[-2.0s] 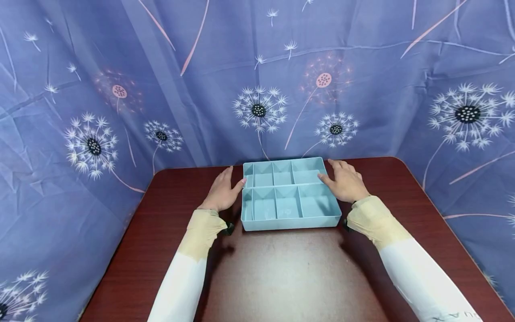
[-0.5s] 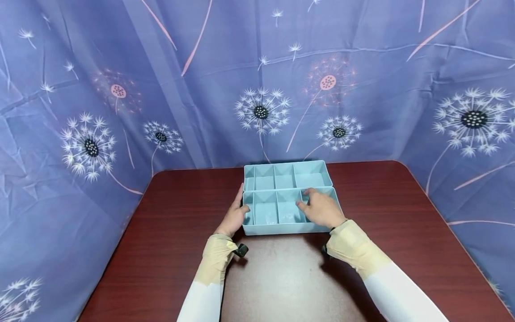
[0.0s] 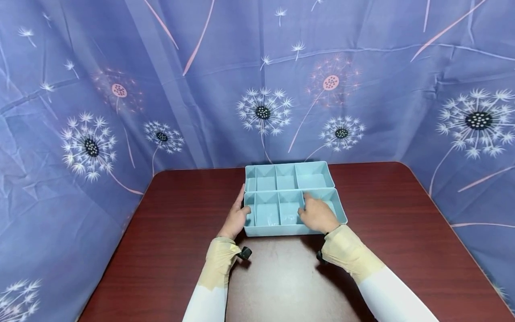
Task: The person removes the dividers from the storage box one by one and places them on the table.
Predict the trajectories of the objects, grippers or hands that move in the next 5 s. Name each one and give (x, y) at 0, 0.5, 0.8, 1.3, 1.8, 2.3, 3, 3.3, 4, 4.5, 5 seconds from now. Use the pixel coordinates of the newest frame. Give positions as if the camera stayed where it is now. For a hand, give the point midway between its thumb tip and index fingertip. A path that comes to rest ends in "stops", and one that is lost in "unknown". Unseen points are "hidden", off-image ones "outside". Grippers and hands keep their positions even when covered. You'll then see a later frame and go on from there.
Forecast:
light blue plastic divider: (304, 205) (304, 205) (305, 204) (306, 202) (306, 200) (316, 190) (353, 172) (352, 176) (347, 182) (348, 185) (348, 186)
right hand: (305, 201) (305, 202) (305, 201) (306, 196) (309, 193) (323, 190) (359, 170) (358, 174) (354, 183) (357, 185) (358, 188)

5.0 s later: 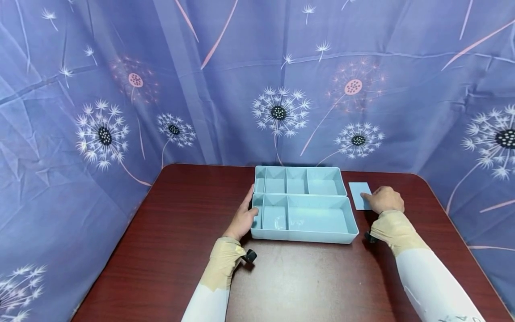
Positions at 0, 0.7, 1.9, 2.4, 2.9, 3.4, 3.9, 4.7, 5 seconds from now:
right hand: (370, 198) (363, 193) (319, 178) (311, 180) (309, 180) (309, 180) (310, 178) (316, 172) (320, 170)

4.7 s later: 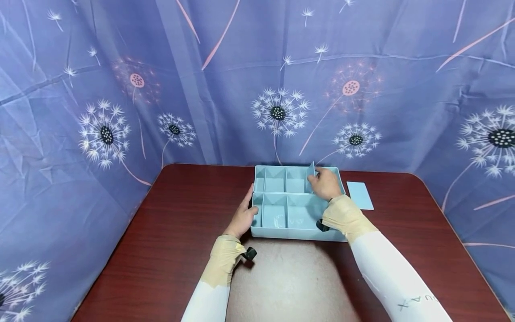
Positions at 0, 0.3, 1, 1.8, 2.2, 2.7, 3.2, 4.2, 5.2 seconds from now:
light blue plastic divider: (312, 175) (313, 175) (324, 172) (356, 175) (372, 186) (380, 193) stops
right hand: (315, 171) (318, 169) (330, 170) (363, 176) (380, 186) (390, 191) (393, 191) (392, 195) (371, 190)

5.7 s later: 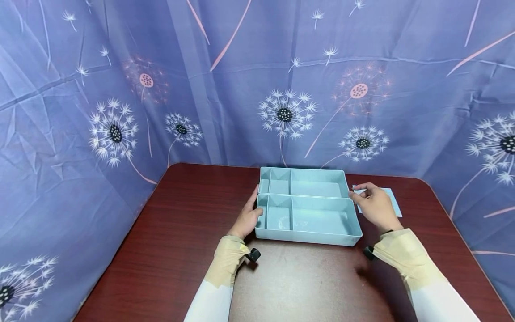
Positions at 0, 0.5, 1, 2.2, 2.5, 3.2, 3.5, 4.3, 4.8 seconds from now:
light blue plastic divider: (291, 213) (291, 213) (291, 213) (292, 212) (293, 212) (294, 210) (296, 209) (304, 206) (323, 198)
right hand: (354, 190) (322, 199) (299, 208) (294, 211) (294, 211) (295, 208) (297, 208) (310, 202) (330, 198)

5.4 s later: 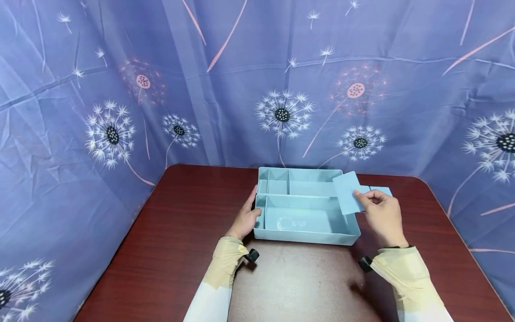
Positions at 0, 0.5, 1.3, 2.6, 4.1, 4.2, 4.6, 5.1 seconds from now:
light blue plastic divider: (348, 193) (374, 189) (398, 195) (403, 198) stops
right hand: (360, 195) (388, 193) (413, 198) (425, 201) (378, 191) (371, 189) (343, 184) (310, 183)

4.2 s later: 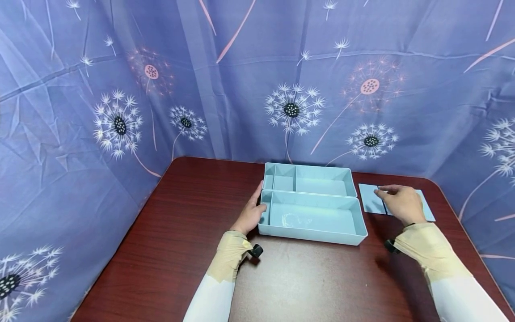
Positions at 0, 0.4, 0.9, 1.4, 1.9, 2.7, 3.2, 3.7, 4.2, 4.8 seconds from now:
light blue plastic divider: (295, 178) (295, 178) (295, 178) (295, 178) (296, 177) (296, 176) (299, 173) (307, 172) (326, 177) (376, 188)
right hand: (380, 189) (351, 183) (317, 181) (300, 178) (298, 180) (298, 177) (300, 172) (313, 168) (334, 177) (387, 196)

